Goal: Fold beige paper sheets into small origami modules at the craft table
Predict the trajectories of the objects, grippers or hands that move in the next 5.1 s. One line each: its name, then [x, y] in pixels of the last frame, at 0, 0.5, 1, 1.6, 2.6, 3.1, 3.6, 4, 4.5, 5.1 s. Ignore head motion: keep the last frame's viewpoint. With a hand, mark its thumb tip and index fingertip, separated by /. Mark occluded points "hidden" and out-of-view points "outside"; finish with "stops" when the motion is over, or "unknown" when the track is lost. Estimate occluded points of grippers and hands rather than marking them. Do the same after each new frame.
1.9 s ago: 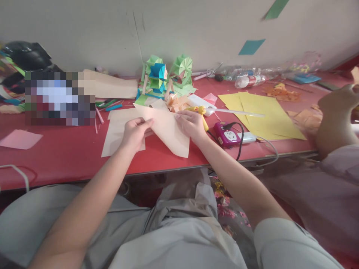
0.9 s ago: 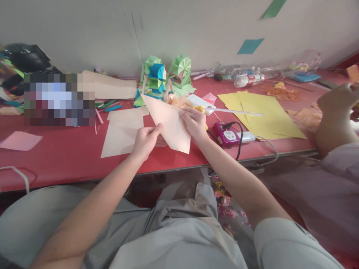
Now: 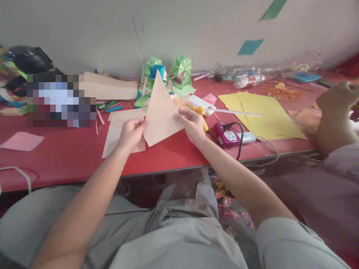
beige paper sheet: [160, 114] [151, 130] [152, 137] [149, 145] [141, 135] [148, 142] [150, 133] [152, 113] [152, 120] [156, 125]
left hand: [150, 121]/[150, 125] [139, 128]/[137, 129] [140, 129]/[139, 132] [145, 127]/[147, 131] [129, 125]/[130, 123] [146, 128]/[146, 129] [125, 128]/[124, 128] [136, 105]/[144, 113] [145, 118]/[140, 111] [140, 125]/[142, 121]
right hand: [175, 113]/[177, 113] [173, 113]/[171, 114] [172, 119]/[173, 113] [155, 126]/[155, 131] [164, 120]/[162, 123] unknown

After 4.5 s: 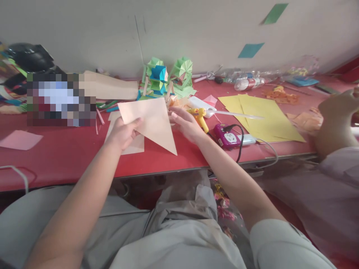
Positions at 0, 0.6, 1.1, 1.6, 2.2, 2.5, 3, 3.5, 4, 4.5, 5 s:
beige paper sheet: [153, 121] [156, 126] [158, 139] [155, 125] [164, 133] [163, 134] [163, 134] [163, 134] [164, 131] [165, 130] [166, 128]
left hand: [146, 118]/[141, 111] [141, 125]/[143, 121] [145, 131]/[143, 135] [147, 128]/[144, 125] [160, 124]/[158, 125] [161, 126]/[157, 126] [161, 127]/[157, 125] [163, 126]/[158, 126] [159, 124]/[153, 127] [155, 118]/[154, 127] [162, 123]/[159, 132]
right hand: [171, 116]/[167, 112] [168, 122]/[168, 124] [169, 126]/[165, 128] [167, 120]/[166, 120] [164, 126]/[164, 118] [163, 124]/[163, 118] [164, 124]/[163, 119] [164, 124]/[163, 119] [166, 120]/[166, 122] [168, 120]/[167, 119] [170, 115]/[170, 117]

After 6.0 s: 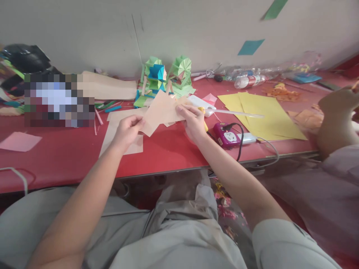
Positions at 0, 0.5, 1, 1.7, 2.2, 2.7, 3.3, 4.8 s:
beige paper sheet: [162, 111] [157, 137] [169, 145] [157, 130] [163, 139] [160, 128] [161, 130] [154, 126]
left hand: [149, 120]/[146, 122] [139, 127]/[139, 128] [158, 132]/[159, 135] [137, 119]/[137, 121] [154, 127]/[157, 128] [132, 124]/[131, 124] [149, 119]/[147, 119] [140, 118]/[137, 116]
right hand: [177, 107]/[177, 107] [166, 116]/[162, 117] [162, 131]/[162, 134] [169, 118]/[167, 120] [162, 126]/[160, 131] [171, 118]/[168, 123] [170, 117]/[169, 122] [162, 132]/[165, 105]

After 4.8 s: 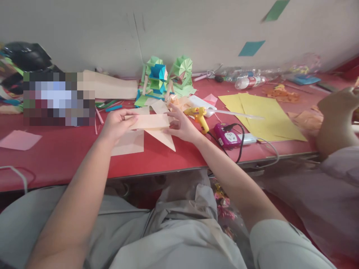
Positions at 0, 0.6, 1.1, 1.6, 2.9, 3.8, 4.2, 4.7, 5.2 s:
beige paper sheet: [155, 126] [155, 129] [158, 119] [168, 124] [164, 141] [164, 138] [165, 137] [165, 134] [165, 130]
left hand: [141, 118]/[138, 116] [152, 122]/[145, 111] [149, 118]/[155, 115] [154, 130]/[164, 127] [157, 134]/[160, 126] [155, 132]/[158, 125] [155, 133]/[157, 124] stops
right hand: [163, 132]/[166, 105] [165, 120]/[168, 126] [177, 104]/[166, 111] [171, 114]/[168, 111] [169, 126]/[172, 127] [169, 126]/[174, 130] [168, 125]/[175, 130] [171, 129]/[175, 130] [170, 131]/[174, 131]

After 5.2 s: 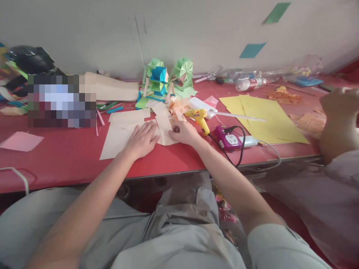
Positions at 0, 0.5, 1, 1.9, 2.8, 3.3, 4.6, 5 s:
beige paper sheet: [165, 132] [165, 131] [163, 129] [163, 126] [165, 119] [159, 121] [160, 123] [167, 119]
left hand: [158, 136]/[157, 124] [158, 135]/[157, 124] [157, 134]/[156, 123] [157, 134]/[154, 123] [156, 134]/[154, 124] [155, 135]/[158, 130] [142, 108]/[142, 109] [155, 123]/[150, 119]
right hand: [170, 133]/[175, 133] [171, 129]/[176, 133] [167, 128]/[175, 133] [169, 134]/[176, 134] [173, 128]/[178, 128] [168, 132]/[169, 129] [165, 120]/[168, 127] [169, 117]/[175, 120]

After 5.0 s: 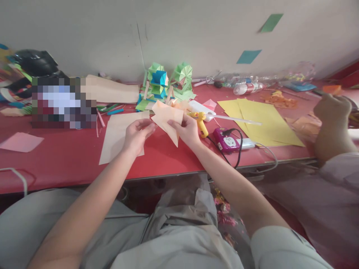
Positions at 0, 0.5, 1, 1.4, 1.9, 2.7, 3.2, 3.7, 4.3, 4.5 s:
beige paper sheet: [167, 121] [166, 131] [160, 134] [161, 128] [162, 123] [159, 136] [162, 142] [162, 130] stops
left hand: [155, 125]/[150, 122] [157, 124]/[155, 119] [155, 122]/[159, 124] [155, 132]/[154, 123] [151, 130]/[151, 118] [152, 129]/[152, 125] [158, 135]/[157, 132] [165, 131]/[160, 126] [166, 131]/[159, 126] [166, 131]/[157, 125]
right hand: [169, 119]/[174, 123] [166, 124]/[176, 133] [164, 130]/[177, 137] [176, 112]/[186, 127] [171, 121]/[170, 119] [171, 123]/[169, 121] [172, 129]/[172, 132] [173, 116]/[170, 121] [170, 120]/[173, 111] [169, 120]/[171, 121]

